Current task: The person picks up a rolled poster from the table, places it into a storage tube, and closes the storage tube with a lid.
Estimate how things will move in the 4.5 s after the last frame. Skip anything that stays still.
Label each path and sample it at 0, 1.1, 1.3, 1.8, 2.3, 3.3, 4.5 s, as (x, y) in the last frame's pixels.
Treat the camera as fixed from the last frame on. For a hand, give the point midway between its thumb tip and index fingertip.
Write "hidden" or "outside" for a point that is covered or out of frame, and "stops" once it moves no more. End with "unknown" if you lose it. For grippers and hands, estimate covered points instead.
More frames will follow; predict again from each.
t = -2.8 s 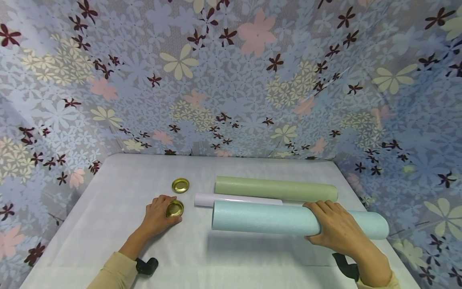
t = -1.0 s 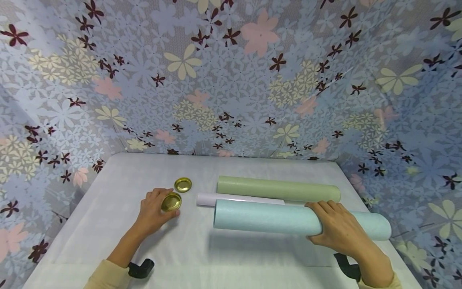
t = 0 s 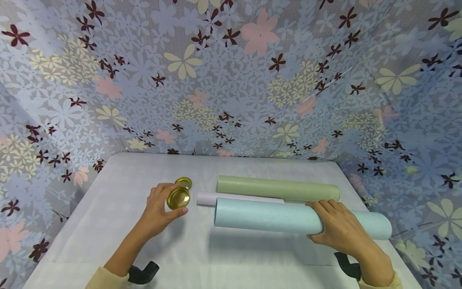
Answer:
round gold metal lid: (178, 198) (190, 201) (191, 202) (198, 204) (204, 206) (213, 209) (215, 212)
left hand: (192, 197) (202, 198) (203, 199) (209, 201) (214, 203) (220, 206) (219, 207)

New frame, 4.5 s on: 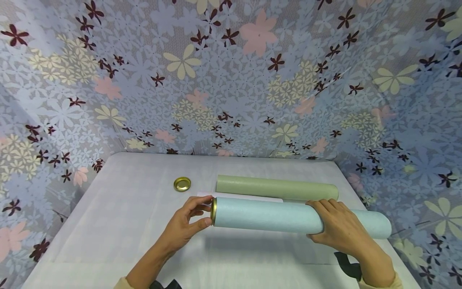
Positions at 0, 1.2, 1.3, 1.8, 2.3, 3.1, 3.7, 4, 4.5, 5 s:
light blue storage tube: (302, 218) (303, 221) (303, 222) (303, 219) (304, 217) (303, 223) (298, 231) (295, 236) (293, 241) (293, 242)
left hand: (218, 207) (223, 211) (223, 211) (224, 209) (221, 203) (243, 216) (242, 225) (241, 230) (240, 235) (240, 236)
right hand: (312, 219) (313, 221) (313, 222) (315, 220) (316, 218) (313, 223) (307, 231) (305, 236) (303, 242) (301, 243)

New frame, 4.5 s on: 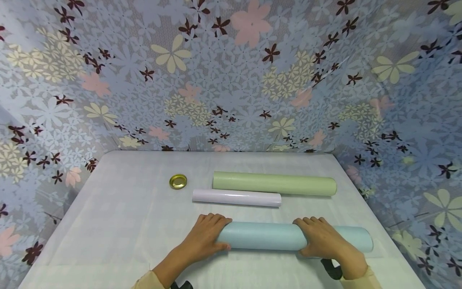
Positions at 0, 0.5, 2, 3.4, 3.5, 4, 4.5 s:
left hand: (237, 233) (237, 233) (226, 208) (223, 196) stops
right hand: (301, 237) (299, 238) (306, 207) (299, 182) (298, 182) (295, 184) (292, 184)

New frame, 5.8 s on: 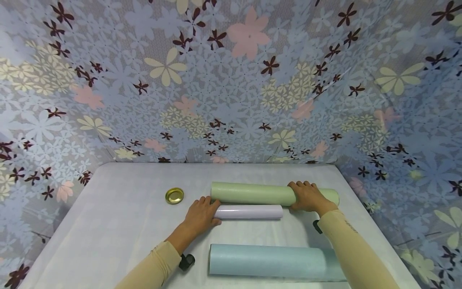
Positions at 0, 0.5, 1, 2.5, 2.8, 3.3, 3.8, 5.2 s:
white rolled poster: (237, 212) (234, 214) (234, 213) (222, 208) (215, 209) (204, 209) (188, 209) (161, 198)
light green storage tube: (274, 195) (275, 195) (280, 197) (290, 190) (291, 189) (292, 187) (296, 186) (303, 185)
left hand: (225, 212) (223, 212) (222, 212) (207, 208) (199, 209) (187, 209) (171, 210) (141, 203)
right hand: (294, 197) (294, 197) (299, 197) (311, 191) (311, 190) (314, 188) (318, 188) (326, 187)

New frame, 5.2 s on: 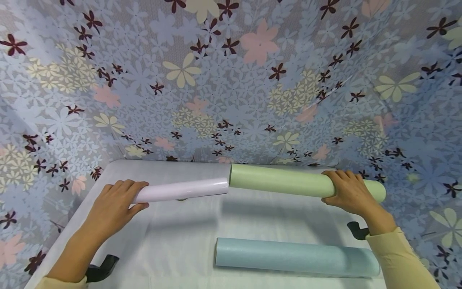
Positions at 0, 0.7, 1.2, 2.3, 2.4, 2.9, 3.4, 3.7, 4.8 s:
white rolled poster: (174, 191) (174, 185) (178, 183) (189, 183) (191, 183) (196, 182) (201, 183) (206, 183) (219, 183)
left hand: (155, 195) (155, 190) (158, 188) (173, 187) (173, 187) (178, 186) (183, 185) (189, 184) (204, 183)

